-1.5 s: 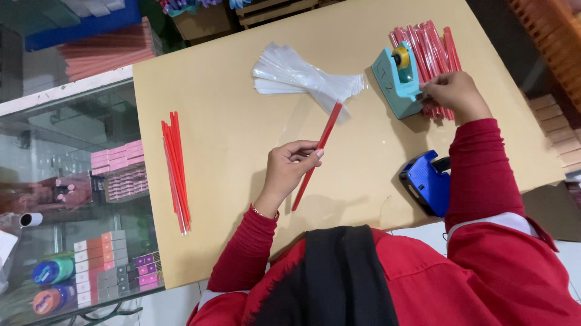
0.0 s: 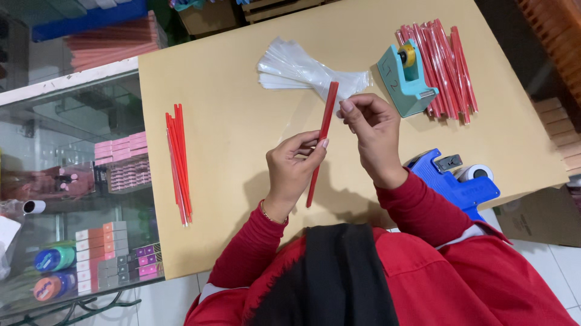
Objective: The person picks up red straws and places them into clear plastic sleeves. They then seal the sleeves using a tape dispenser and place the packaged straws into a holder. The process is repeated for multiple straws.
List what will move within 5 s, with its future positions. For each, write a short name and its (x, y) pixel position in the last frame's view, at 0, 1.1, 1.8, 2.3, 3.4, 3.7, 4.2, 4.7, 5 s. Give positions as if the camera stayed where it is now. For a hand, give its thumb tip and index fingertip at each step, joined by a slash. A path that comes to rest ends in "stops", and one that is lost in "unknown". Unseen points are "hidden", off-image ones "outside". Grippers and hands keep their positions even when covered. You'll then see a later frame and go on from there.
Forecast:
left hand: (324, 141)/(322, 132) (327, 145)/(324, 135) (330, 150)/(329, 139) (330, 152)/(330, 143) (326, 148)/(326, 139) (325, 143)/(325, 133) (321, 133)/(318, 127) (317, 133)/(315, 131) (317, 134)/(315, 132)
right hand: (344, 101)/(344, 104) (325, 119)/(359, 72) (344, 102)/(344, 95) (348, 98)/(346, 104) (322, 119)/(319, 100) (326, 122)/(329, 101) (318, 134)/(333, 118) (316, 140)/(326, 125) (316, 138)/(325, 127)

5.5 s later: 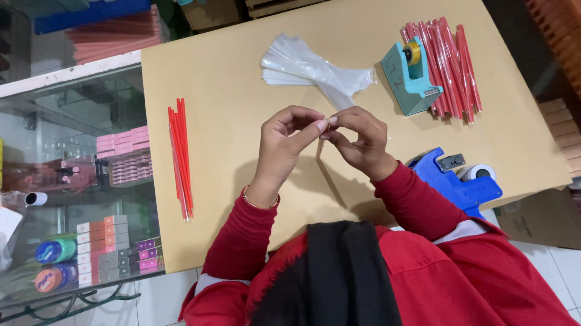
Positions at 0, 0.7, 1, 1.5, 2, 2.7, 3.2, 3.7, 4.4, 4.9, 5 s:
left hand: (324, 123)/(320, 116) (333, 125)/(330, 117) (333, 125)/(330, 117) (329, 118)/(330, 113) (329, 114)/(329, 111) (324, 112)/(326, 113) (321, 109)/(323, 110) (324, 117)/(326, 114) (331, 120)/(334, 119) (335, 124)/(335, 124) (335, 122)/(333, 111)
right hand: (326, 131)/(331, 121) (338, 123)/(338, 114) (337, 123)/(337, 115) (340, 109)/(338, 112) (383, 87)/(387, 75) (435, 83)/(437, 87) (441, 97)/(433, 102) (397, 113)/(398, 112) (345, 113)/(340, 95) (346, 116)/(350, 103) (345, 117)/(351, 107)

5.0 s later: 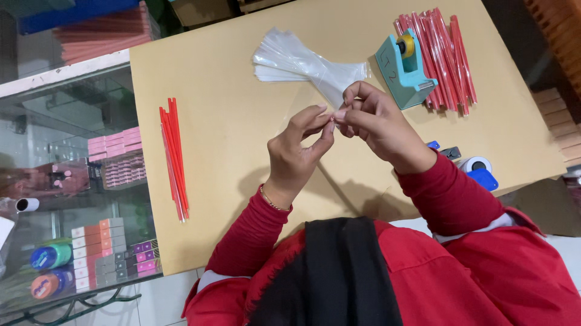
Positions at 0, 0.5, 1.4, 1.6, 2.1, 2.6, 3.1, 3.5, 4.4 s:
red straws wrapped in a clear sleeve: (325, 136) (325, 133) (315, 132) (314, 132) (314, 130) (315, 130) (319, 131) (319, 131) (313, 132)
left hand: (328, 121)/(326, 109) (328, 120)/(336, 110) (321, 126)/(315, 100) (315, 120)/(299, 87) (316, 115)/(289, 79) (315, 115)/(290, 85) (319, 116)/(292, 91) (323, 115)/(293, 90) (311, 117)/(279, 85)
right hand: (339, 114)/(344, 104) (338, 122)/(343, 109) (313, 114)/(313, 101) (311, 118)/(315, 102) (317, 108)/(314, 100) (316, 108)/(319, 102) (316, 106)/(317, 103) (317, 109)/(318, 98) (315, 103)/(297, 103)

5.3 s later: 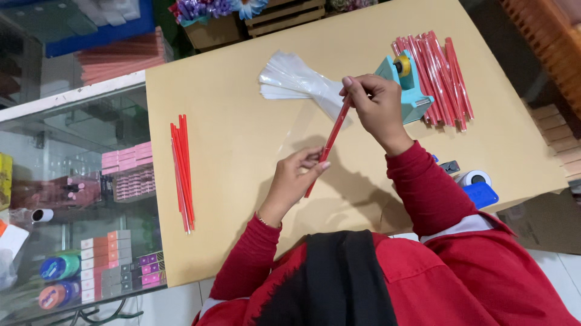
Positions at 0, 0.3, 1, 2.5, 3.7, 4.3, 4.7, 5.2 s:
red straws wrapped in a clear sleeve: (330, 142) (331, 138) (336, 118) hidden hidden hidden hidden hidden
red straw: hidden hidden hidden hidden (204, 160) (284, 157) stops
red straw: hidden hidden hidden hidden (207, 159) (286, 157) stops
clear plastic sleeve: (294, 129) (294, 129) (294, 129) (294, 129) (302, 152) (309, 158) (310, 146) (264, 159)
left hand: (327, 165)/(322, 149) (318, 171)/(322, 166) (315, 168)/(322, 159) (213, 169)/(180, 168) (213, 172)/(207, 161) (290, 158)/(287, 146) (308, 167)/(308, 147) (246, 144)/(243, 145)
right hand: (344, 78)/(342, 93) (347, 88)/(341, 89) (321, 143)/(318, 136) (359, 98)/(359, 87) (306, 167)/(303, 163) (310, 174)/(312, 161) (315, 148)/(315, 151) (294, 153)/(295, 149)

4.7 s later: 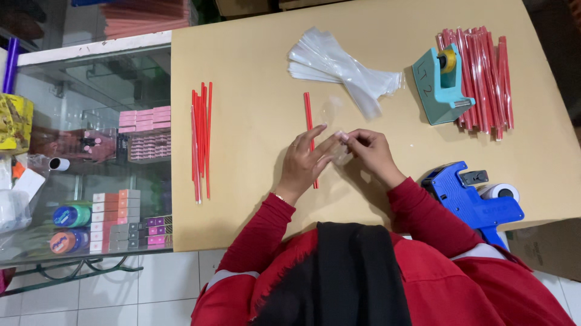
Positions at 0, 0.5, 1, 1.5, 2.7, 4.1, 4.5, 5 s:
red straw: (310, 139) (310, 139) (322, 139) (324, 139) (356, 97) (285, 151) (292, 156) (290, 155)
red straw: (312, 139) (312, 139) (325, 138) (326, 138) (330, 141) (346, 111) (412, 100) (412, 100)
clear plastic sleeve: (338, 134) (290, 141) (279, 136) (275, 133) (298, 154) (285, 151) (290, 155) (290, 155)
left hand: (332, 155)/(337, 135) (277, 123)/(274, 123) (255, 117)/(255, 111) (269, 119)/(269, 114) (315, 137)/(316, 135) (288, 129)/(291, 126) (301, 131)/(301, 127) (301, 131)/(299, 127)
right hand: (342, 137)/(341, 140) (320, 139)/(320, 135) (323, 144)/(330, 132) (330, 146)/(333, 141) (338, 108)/(388, 60) (372, 122)/(376, 119) (487, 79)/(473, 83) (483, 80)/(470, 84)

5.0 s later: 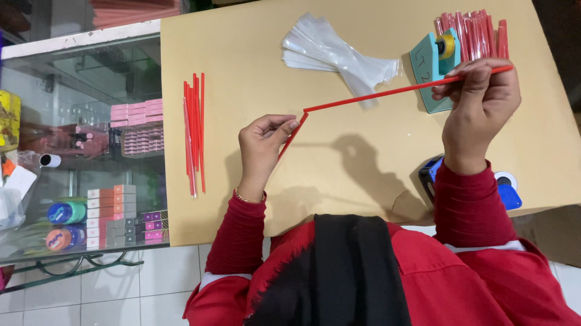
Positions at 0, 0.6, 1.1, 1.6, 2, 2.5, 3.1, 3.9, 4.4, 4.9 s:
red straw: (284, 148) (317, 150) (322, 133) (341, 123) (339, 122) (323, 139) (313, 136) stops
red straw: (409, 88) (347, 115) (325, 132) (343, 124) (340, 124) (323, 137) (313, 134) stops
clear plastic sleeve: (284, 147) (316, 148) (323, 132) (340, 121) (337, 120) (322, 133) (314, 132) stops
left hand: (295, 122)/(293, 118) (334, 121)/(337, 118) (340, 110)/(341, 104) (318, 136)/(319, 132) (304, 131)/(308, 133) (288, 141)/(292, 140) (289, 138)/(290, 136) (282, 140)/(281, 135) (290, 137)/(290, 132) (298, 133)/(294, 133)
right hand: (482, 65)/(469, 70) (357, 91)/(393, 62) (338, 118)/(347, 107) (386, 71)/(388, 74) (367, 84)/(389, 60) (352, 126)/(351, 119) (337, 130)/(337, 129) (344, 127)/(342, 127) (344, 129)/(346, 127) (335, 132)/(338, 128)

